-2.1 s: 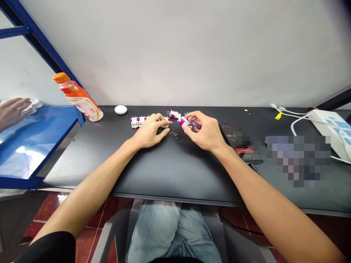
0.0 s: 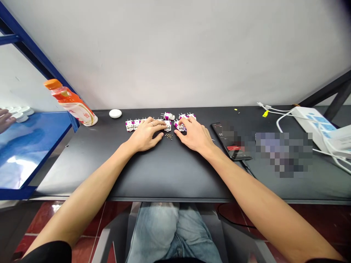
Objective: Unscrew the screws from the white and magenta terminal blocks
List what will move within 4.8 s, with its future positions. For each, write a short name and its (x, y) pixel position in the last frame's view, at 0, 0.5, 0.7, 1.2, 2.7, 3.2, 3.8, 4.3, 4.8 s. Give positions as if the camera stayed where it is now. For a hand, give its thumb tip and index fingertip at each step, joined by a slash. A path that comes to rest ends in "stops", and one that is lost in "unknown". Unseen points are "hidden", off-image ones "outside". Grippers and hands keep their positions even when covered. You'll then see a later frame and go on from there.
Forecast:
purple-handled small screwdriver: hidden (179, 135) (174, 151) (177, 132) (169, 133) stops
white and magenta terminal block: (179, 125) (170, 134) (162, 150) (163, 151) (166, 149) stops
left hand: (163, 133)/(169, 129) (166, 135)/(167, 122) (162, 136)/(162, 132) (160, 156)/(159, 148) (165, 157)/(161, 148) stops
right hand: (176, 130)/(178, 125) (172, 137)/(170, 135) (167, 155)/(163, 151) (176, 128)/(174, 120) (172, 133)/(166, 122) (173, 134)/(164, 123) (171, 135)/(164, 124) stops

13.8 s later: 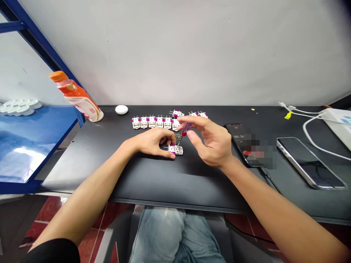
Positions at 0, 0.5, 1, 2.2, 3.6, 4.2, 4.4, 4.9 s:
purple-handled small screwdriver: (184, 133) (183, 133) (184, 133) (183, 135) (192, 129) (185, 134) (183, 135) (182, 141)
left hand: (175, 160)/(172, 148) (178, 156)/(173, 147) (178, 138)/(174, 145) (177, 155)/(174, 146) (171, 127)/(169, 129) (177, 157)/(174, 146) (175, 156)/(171, 146) (175, 156)/(170, 146)
right hand: (185, 133)/(178, 118) (180, 136)/(176, 126) (188, 133)/(181, 120) (179, 139)/(175, 124) (192, 132)/(193, 114) (181, 140)/(179, 125) (179, 140)/(177, 125) (184, 142)/(171, 134)

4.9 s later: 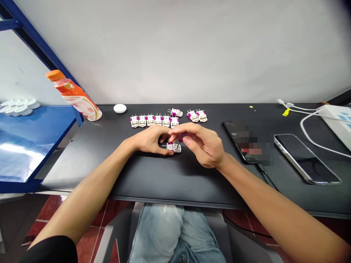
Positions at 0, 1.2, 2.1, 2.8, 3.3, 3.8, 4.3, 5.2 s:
right hand: (182, 140)/(169, 132) (177, 141)/(173, 132) (178, 138)/(174, 127) (176, 139)/(173, 129) (181, 133)/(173, 119) (176, 140)/(172, 133) (181, 134)/(173, 119) (178, 138)/(175, 127)

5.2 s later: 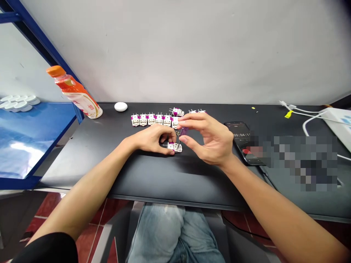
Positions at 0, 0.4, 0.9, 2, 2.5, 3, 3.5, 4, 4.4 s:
purple-handled small screwdriver: (183, 134) (184, 134) (183, 134) (183, 133) (184, 133) (183, 133) (188, 128) (195, 123) hidden
left hand: (174, 154)/(170, 145) (173, 155)/(169, 145) (174, 154)/(171, 144) (174, 154)/(169, 145) (174, 155)/(169, 144) (174, 154)/(169, 144) (176, 154)/(172, 143) (175, 136)/(174, 135) (169, 129)/(170, 129)
right hand: (180, 137)/(177, 127) (180, 136)/(176, 127) (183, 133)/(175, 122) (181, 136)/(176, 124) (186, 133)/(174, 121) (180, 139)/(173, 123) (186, 132)/(179, 118) (193, 126)/(190, 111) (172, 154)/(171, 145)

